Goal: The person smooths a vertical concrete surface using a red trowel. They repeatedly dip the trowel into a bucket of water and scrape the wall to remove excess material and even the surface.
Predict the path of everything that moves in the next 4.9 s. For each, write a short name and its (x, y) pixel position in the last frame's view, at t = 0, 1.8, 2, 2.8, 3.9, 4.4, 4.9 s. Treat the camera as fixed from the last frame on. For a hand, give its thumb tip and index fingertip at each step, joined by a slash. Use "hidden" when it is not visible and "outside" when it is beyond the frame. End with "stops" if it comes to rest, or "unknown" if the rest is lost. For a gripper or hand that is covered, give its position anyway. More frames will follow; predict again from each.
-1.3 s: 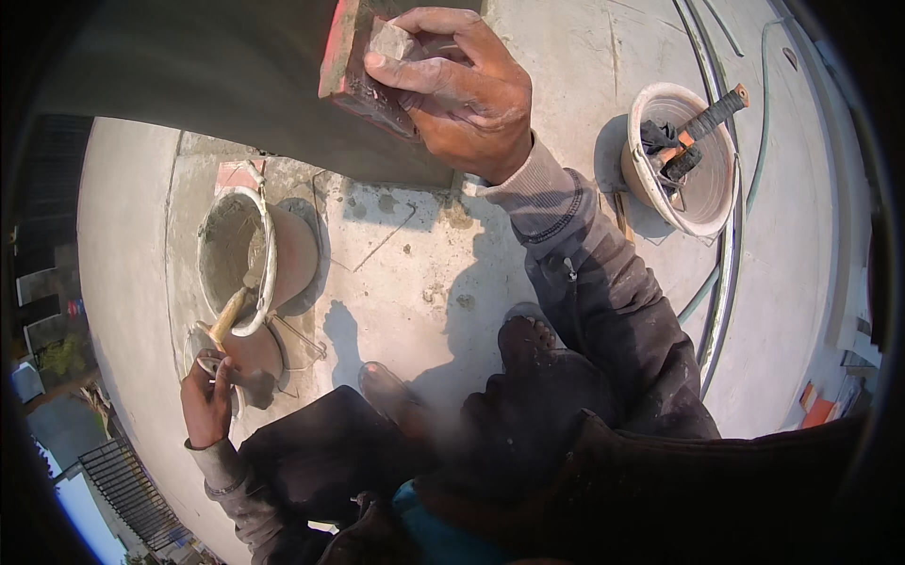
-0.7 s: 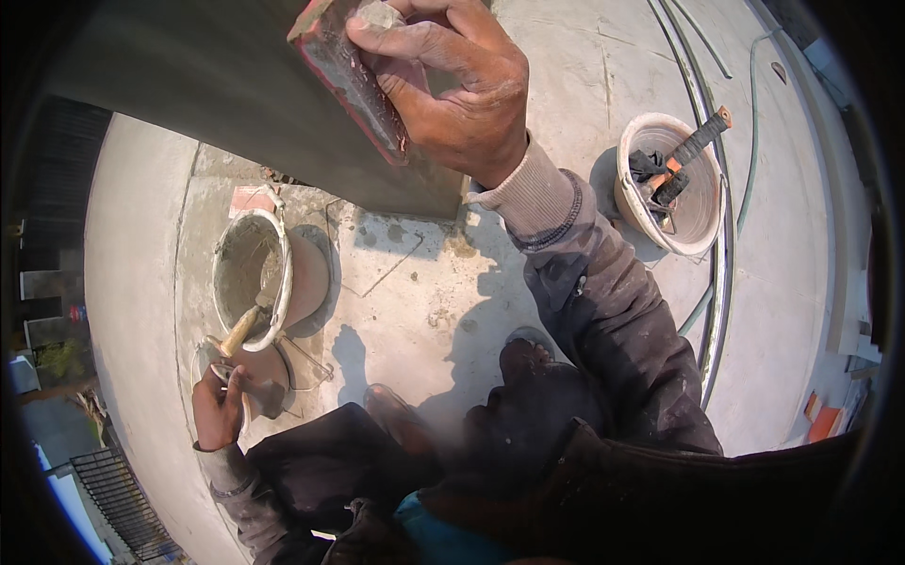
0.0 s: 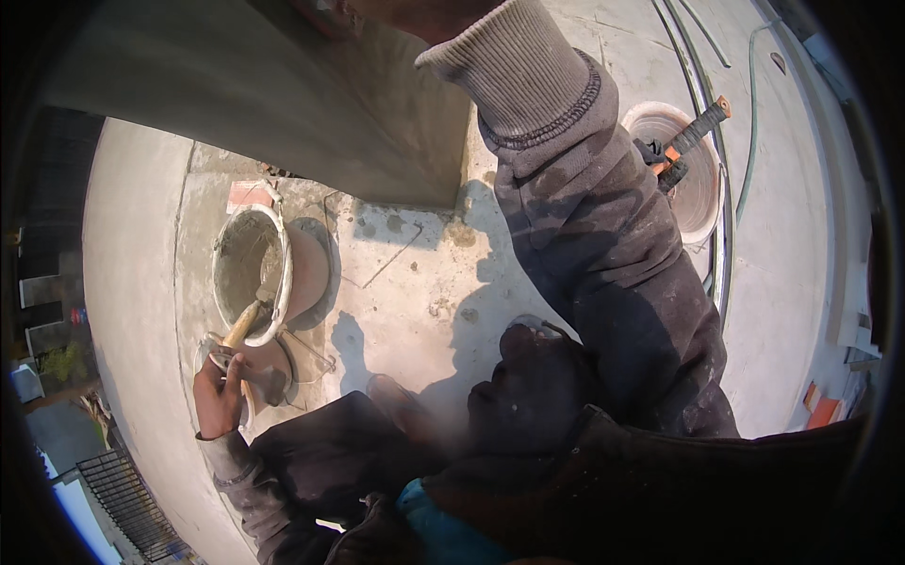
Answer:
red rectangular trowel: hidden (318, 72) outside outside (312, 11) (442, 145) hidden
small cement-covered paintbrush: (257, 376) (257, 385) (263, 358) (259, 358) (256, 370) (281, 353) (316, 327)
left hand: (237, 355)/(241, 362) (237, 367)/(241, 378) (243, 338)/(249, 350) (246, 344)/(248, 349) (242, 339)/(243, 342) (277, 330)/(276, 330) (304, 308)/(301, 310)

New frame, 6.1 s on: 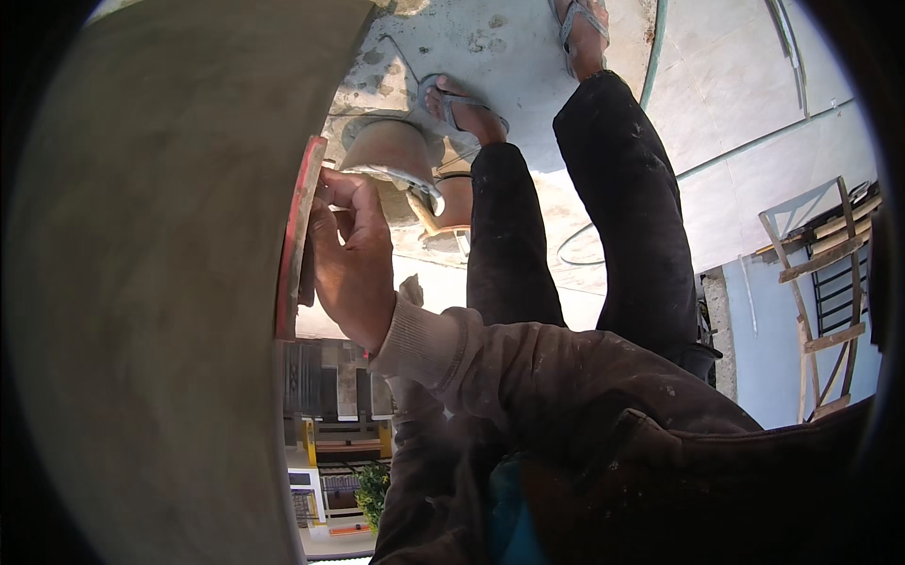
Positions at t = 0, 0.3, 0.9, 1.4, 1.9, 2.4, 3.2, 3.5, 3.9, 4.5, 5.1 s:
red rectangular trowel: (300, 237) (380, 44) (340, 110) (257, 240) (344, 37) (316, 66) (280, 389) (310, 162) (381, 276) (355, 186) (392, 239)
small cement-covered paintbrush: (410, 292) (393, 298) (397, 301) (399, 303) (395, 306) (397, 303) (395, 312) (386, 298) (412, 305) (436, 312) (442, 303)
left hand: (387, 315)/(382, 312) (376, 313)/(376, 311) (378, 311)/(377, 306) (374, 314)/(379, 307) (378, 312)/(375, 309) (381, 312)/(378, 310) (377, 318)/(374, 314) (370, 307)/(368, 303) (394, 302)/(395, 302) (425, 318)/(423, 316) (430, 309)/(429, 306)
right hand: (314, 186)/(319, 169) (392, 20)/(394, 18) (342, 80)/(346, 62) (248, 215)/(249, 185) (326, 28)/(337, 27) (325, 49)/(324, 50) (288, 359)/(289, 313) (318, 147)/(327, 127) (388, 278)/(396, 242) (364, 179)/(360, 171) (401, 220)/(385, 199)

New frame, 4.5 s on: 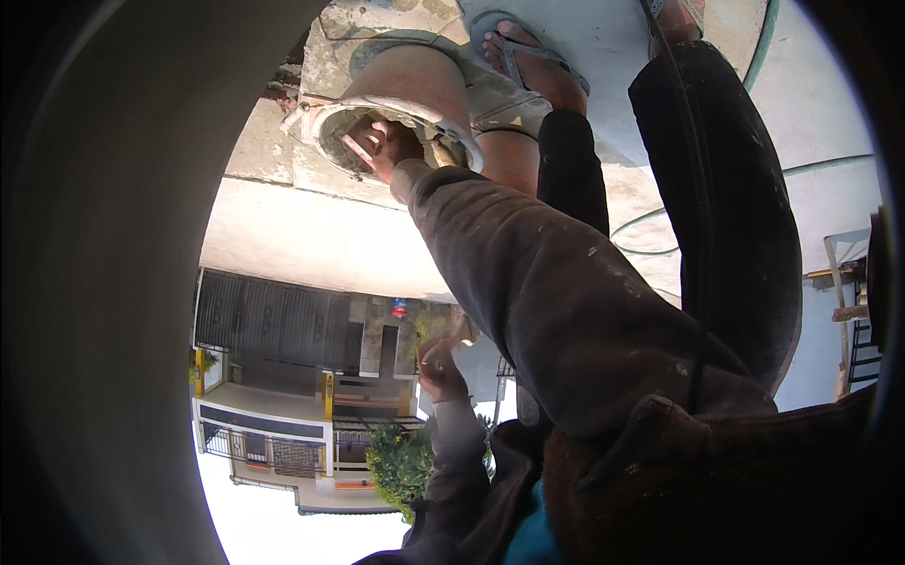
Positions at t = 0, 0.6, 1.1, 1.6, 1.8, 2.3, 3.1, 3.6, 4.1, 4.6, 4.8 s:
red rectangular trowel: (362, 144) (386, 243) (170, 87) (135, 302) (117, 180) (74, 133) (519, 188) (258, 52) (137, 529) outside outside
small cement-covered paintbrush: (460, 332) (468, 322) (455, 336) (430, 335) (436, 330) (439, 312) (395, 251) (409, 299) stops
left hand: (442, 340)/(441, 335) (450, 330)/(449, 323) (440, 341)/(438, 336) (423, 337)/(424, 333) (418, 336)/(422, 330) (422, 323)/(423, 308) (372, 306)/(376, 285) (400, 353)/(388, 334) (383, 336)/(378, 325) (395, 327)/(390, 315) (394, 328)/(395, 309)
right hand: (374, 136)/(371, 124) (403, 211)/(379, 170) (228, 126)/(198, 26) (195, 271)/(118, 234) (176, 230)/(121, 163) unknown

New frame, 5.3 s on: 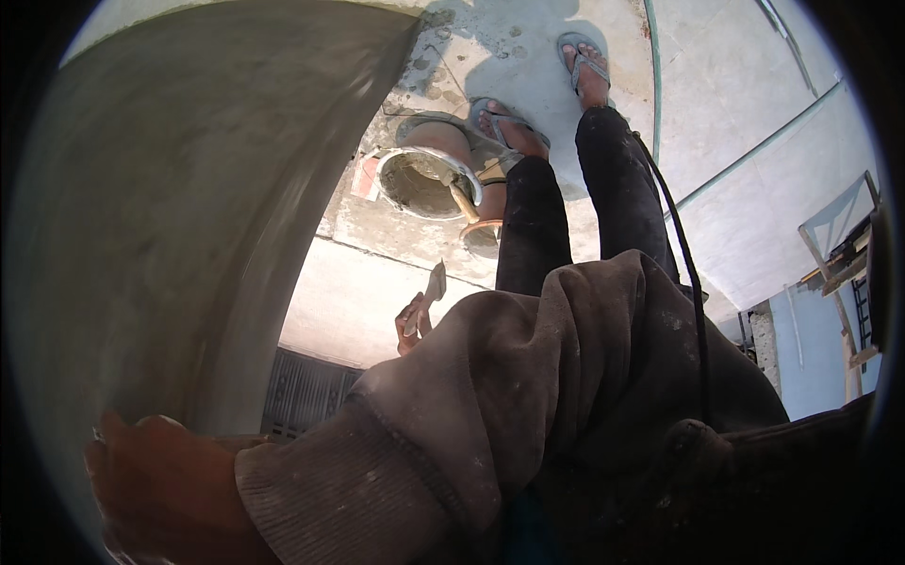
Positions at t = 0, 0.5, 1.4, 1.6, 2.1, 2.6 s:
red rectangular trowel: (348, 73) (319, 112) (317, 189) (239, 422) (277, 233) (333, 194)
small cement-covered paintbrush: (433, 290) (429, 293) (408, 319) (421, 298) (416, 306) (410, 314)
left hand: (416, 314)/(411, 307) (421, 308)/(417, 306) (415, 310)/(409, 310) (405, 307)/(399, 306) (390, 314)/(388, 310) (405, 324)/(398, 319)
right hand: (142, 442)/(154, 441) (313, 90)/(308, 84) (333, 170)/(345, 145) (258, 391)/(253, 372) (295, 212)/(303, 182) (324, 180)/(346, 140)

